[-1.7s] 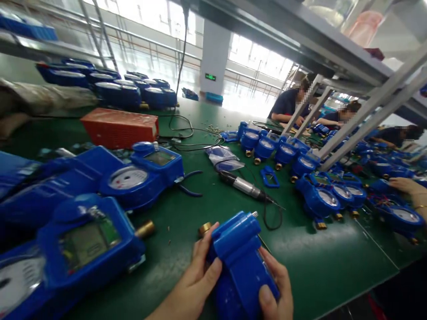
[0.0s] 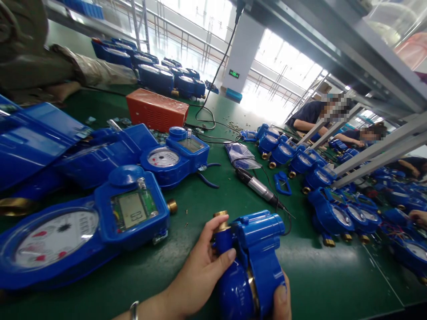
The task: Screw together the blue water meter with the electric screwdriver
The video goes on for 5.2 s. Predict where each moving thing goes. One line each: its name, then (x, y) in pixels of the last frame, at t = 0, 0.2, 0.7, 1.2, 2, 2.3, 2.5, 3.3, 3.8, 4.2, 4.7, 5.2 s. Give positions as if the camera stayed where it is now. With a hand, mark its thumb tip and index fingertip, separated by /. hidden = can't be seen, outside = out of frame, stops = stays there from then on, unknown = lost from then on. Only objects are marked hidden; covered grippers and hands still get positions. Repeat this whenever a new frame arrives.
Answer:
blue water meter: (248, 271) (246, 272) (254, 277) (270, 290) (256, 284) (252, 282) (251, 277) (257, 272) (254, 259) (247, 261) (251, 271) (240, 268)
left hand: (234, 248)/(226, 220) (232, 253)/(222, 226) (240, 246)/(227, 217) (262, 262)/(268, 228) (245, 251)/(240, 218) (241, 260)/(234, 227) (240, 255)/(230, 223) (245, 248)/(223, 215) (246, 246)/(242, 230) (242, 249)/(241, 243) (249, 259)/(227, 230) (252, 234)/(237, 221)

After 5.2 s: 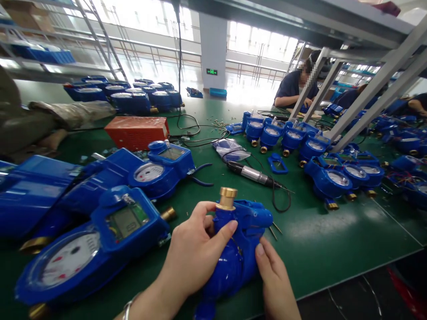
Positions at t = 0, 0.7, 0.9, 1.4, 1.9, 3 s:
blue water meter: (235, 251) (232, 249) (250, 255) (259, 253) (255, 247) (247, 239)
left hand: (234, 220)/(222, 212) (238, 213)/(223, 211) (257, 222)/(248, 215) (235, 216)/(234, 206) (236, 222)/(231, 207) (223, 217)/(231, 204)
right hand: (262, 246)/(254, 235) (257, 265)/(260, 236) (263, 285)/(271, 234) (263, 279)/(276, 239) (246, 264)/(277, 233) (243, 288)/(249, 238)

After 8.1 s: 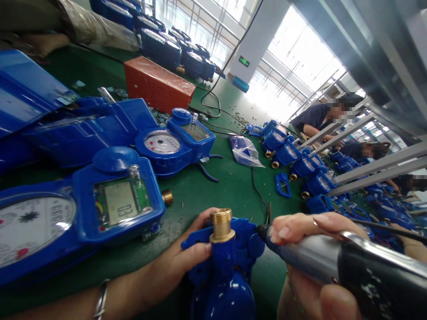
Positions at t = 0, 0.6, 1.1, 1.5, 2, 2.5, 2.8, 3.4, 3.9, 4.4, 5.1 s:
silver and black electric screwdriver: (337, 262) (348, 271) (351, 273) (350, 274) (342, 261) (342, 268) (334, 268) (334, 260) (336, 256) (339, 256) (336, 262)
right hand: (333, 304)/(327, 227) (333, 284)/(353, 232) (332, 268)/(359, 229) (338, 277)/(356, 244) (322, 261)/(341, 226) (326, 268)/(345, 232) (316, 275)/(338, 238) (330, 266)/(344, 229) (330, 260)/(355, 237) (340, 263)/(349, 230) (332, 260)/(351, 236)

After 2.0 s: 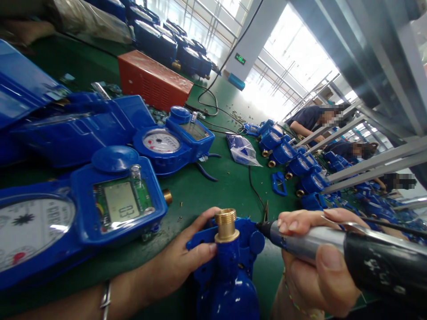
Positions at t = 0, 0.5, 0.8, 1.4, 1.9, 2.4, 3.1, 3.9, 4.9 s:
silver and black electric screwdriver: (340, 253) (341, 260) (334, 259) (333, 253) (334, 249) (337, 250) (334, 255) (341, 258) (355, 269)
right hand: (323, 254)/(339, 222) (326, 260)/(343, 227) (318, 267)/(337, 233) (330, 258)/(342, 225) (329, 254)/(351, 231) (337, 255)/(346, 225) (331, 253)/(348, 230) (329, 261)/(343, 231) (348, 269)/(367, 236)

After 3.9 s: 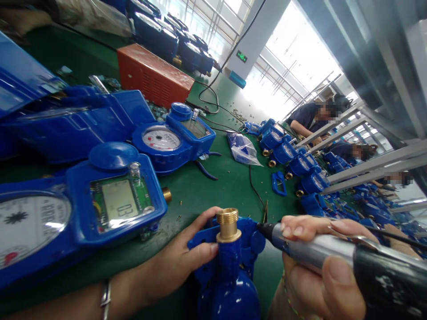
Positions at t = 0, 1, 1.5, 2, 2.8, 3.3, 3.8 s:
silver and black electric screwdriver: (347, 262) (362, 274) (350, 303) outside (331, 318) (329, 319) outside
right hand: (334, 265)/(348, 234) (354, 274)/(376, 241) unknown

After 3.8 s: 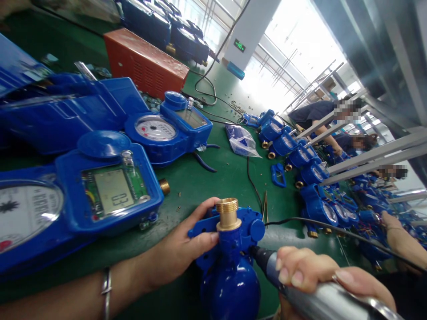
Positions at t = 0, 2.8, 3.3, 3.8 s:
blue water meter: (229, 260) hidden hidden (239, 241)
silver and black electric screwdriver: (330, 300) hidden outside outside

